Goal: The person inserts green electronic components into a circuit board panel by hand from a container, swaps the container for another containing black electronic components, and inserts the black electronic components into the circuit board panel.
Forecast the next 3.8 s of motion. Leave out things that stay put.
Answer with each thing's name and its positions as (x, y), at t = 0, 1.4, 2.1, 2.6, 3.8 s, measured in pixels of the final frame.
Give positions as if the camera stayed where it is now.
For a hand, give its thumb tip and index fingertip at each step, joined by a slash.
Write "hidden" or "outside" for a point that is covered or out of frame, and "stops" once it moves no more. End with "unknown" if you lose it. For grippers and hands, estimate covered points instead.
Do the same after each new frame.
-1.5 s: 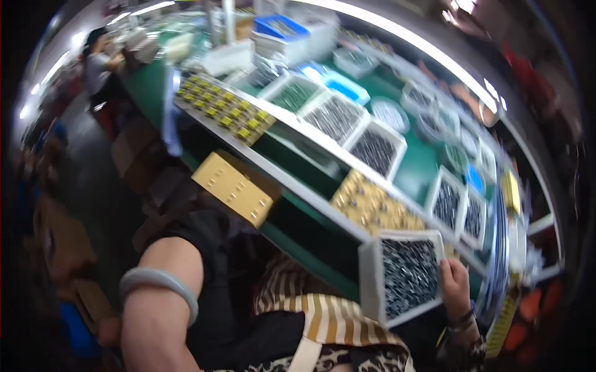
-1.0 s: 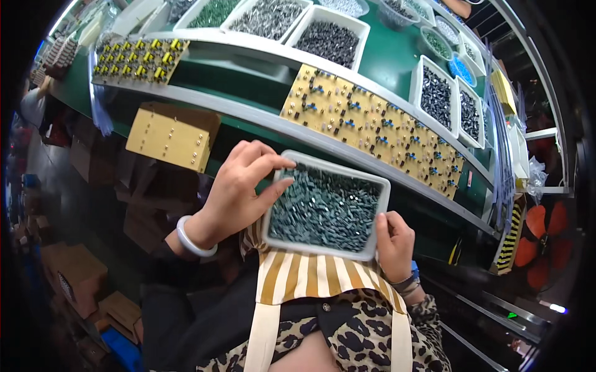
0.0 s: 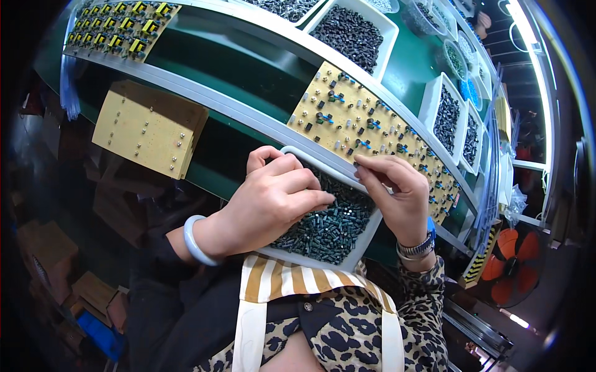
small green capacitor: hidden hidden (328, 211) (364, 144) hidden
left hand: (315, 208)/(318, 203) (289, 131)/(292, 124) (301, 161)/(310, 152) (316, 216)/(318, 214) (302, 101)/(309, 97)
right hand: (356, 174)/(358, 160) (310, 231)/(313, 218) (331, 218)/(335, 210) (368, 159)/(367, 143) (369, 177)/(364, 157)

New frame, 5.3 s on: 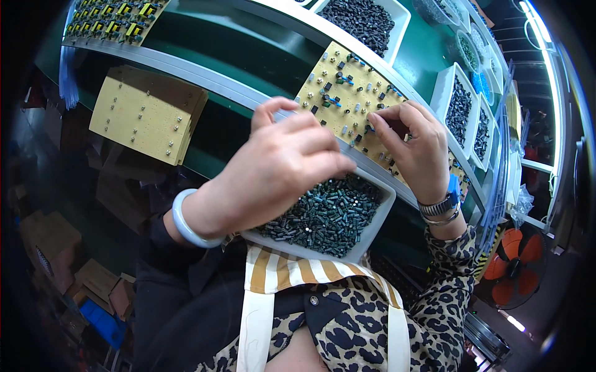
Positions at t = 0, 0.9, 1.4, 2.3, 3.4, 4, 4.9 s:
left hand: (330, 173)/(340, 172) (323, 64)/(327, 61) (326, 58)/(332, 56) (317, 205)/(317, 205) (347, 155)/(365, 137) (397, 120)/(402, 118) (388, 203)/(401, 201)
right hand: (372, 120)/(381, 120) (320, 214)/(314, 202) (322, 218)/(316, 208) (392, 105)/(393, 98) (342, 231)/(342, 217) (367, 236)/(363, 227) (430, 185)/(434, 174)

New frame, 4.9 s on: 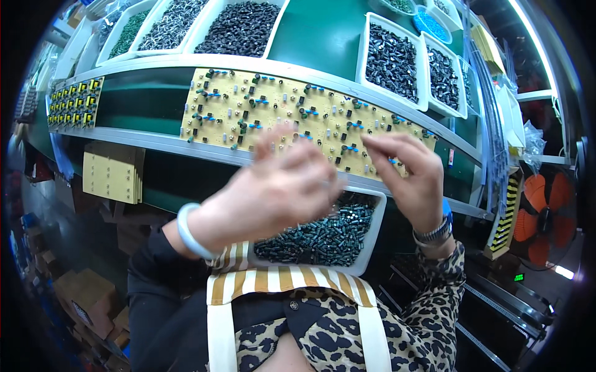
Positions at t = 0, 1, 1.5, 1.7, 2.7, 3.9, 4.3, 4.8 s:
small green capacitor: (364, 139) (356, 115) hidden hidden hidden hidden hidden hidden
small green capacitor: hidden hidden (290, 141) (293, 126) hidden hidden hidden hidden
left hand: (317, 192)/(333, 186) (294, 178)/(314, 173) (277, 148)/(288, 124) (279, 132)/(286, 123) (301, 230)/(309, 229) (271, 166)/(281, 145) (272, 153)/(283, 142) (273, 151)/(283, 150)
right hand: (367, 156)/(365, 142) (362, 120)/(367, 115) (314, 227)/(319, 214) (312, 239)/(321, 226) (362, 151)/(360, 136) (318, 240)/(313, 228) (314, 242)/(308, 230) (323, 226)/(307, 219)

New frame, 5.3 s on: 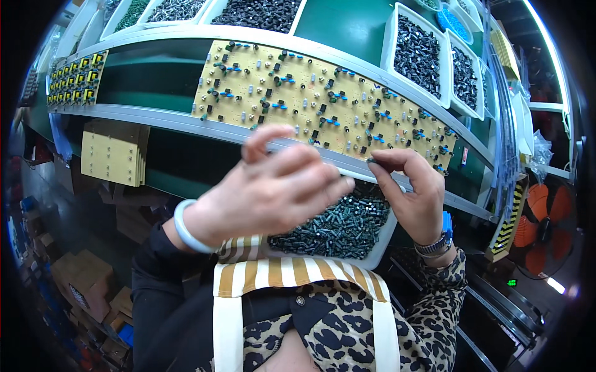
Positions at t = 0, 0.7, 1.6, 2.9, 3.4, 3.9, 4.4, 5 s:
left hand: (317, 191)/(334, 185) (331, 217)/(339, 213) (370, 169)/(381, 165) (367, 221)/(375, 216) (370, 223)/(378, 223) (388, 182)/(406, 177) (391, 139)/(402, 135) (390, 143)/(397, 140)
right hand: (374, 174)/(372, 152) (374, 163)/(376, 152) (361, 235)/(366, 224) (429, 188)/(434, 178) (427, 187)/(433, 181) (409, 205)/(417, 195) (366, 229)/(374, 221) (380, 227)/(384, 216)

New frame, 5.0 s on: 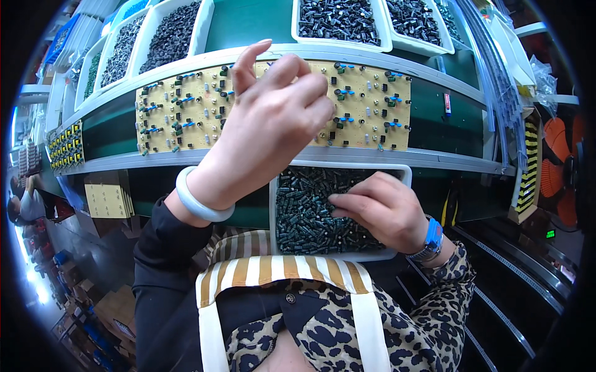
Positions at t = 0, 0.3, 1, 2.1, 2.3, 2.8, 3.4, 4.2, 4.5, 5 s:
white tray of green components: (339, 212) (339, 212) (339, 212) (339, 212) (339, 212) (339, 212) (339, 212) (339, 212) (339, 212) (343, 156)
left hand: (318, 117)/(322, 110) (336, 197)/(345, 190) (327, 205)/(340, 203) (321, 83)/(328, 76) (322, 85)/(333, 73) (322, 93)/(346, 87) (329, 222)/(341, 214) (338, 230)/(352, 220) (316, 213)/(404, 107) (164, 211)/(70, 104)
right hand: (343, 212)/(337, 200) (396, 140)/(393, 125) (395, 123)/(399, 117) (337, 213)/(337, 203) (337, 212)/(336, 201) (372, 162)/(371, 149) (395, 97)/(397, 89) (401, 105)/(394, 92) (410, 127)/(403, 107) (402, 207)/(416, 208)

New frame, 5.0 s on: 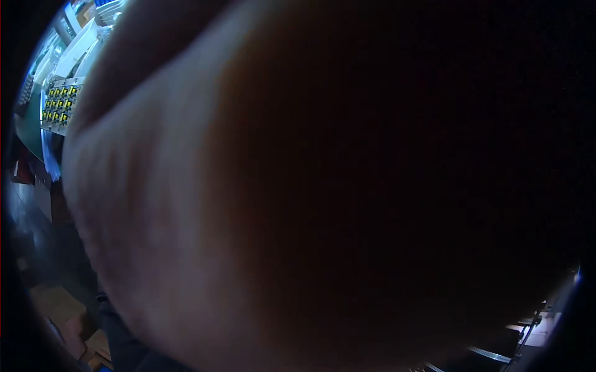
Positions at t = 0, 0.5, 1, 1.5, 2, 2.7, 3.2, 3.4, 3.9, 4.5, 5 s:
white tray of green components: (359, 194) (377, 138) (390, 82) (305, 62) (297, 67) stops
white tray of black components: (359, 100) (359, 100) (359, 100) (359, 100) (362, 95) (391, 100) (338, 239) (334, 242) (299, 248) (219, 217) (219, 217)
left hand: (308, 195)/(361, 114) (205, 223)/(157, 57) (132, 156)/(88, 25) (220, 230)/(232, 216) (220, 222)/(227, 213) (218, 223)/(230, 212) outside outside (247, 269)/(260, 255) (218, 232)/(218, 226) (236, 235)/(236, 224)
right hand: (374, 249)/(383, 251) (373, 257)/(370, 255) (441, 84)/(438, 88) (319, 41)/(325, 38) (358, 71)/(356, 75) (412, 64)/(414, 75) (398, 187)/(395, 173) (392, 202)/(390, 188) (351, 243)/(354, 235) (245, 215)/(243, 206) (261, 207)/(262, 196)

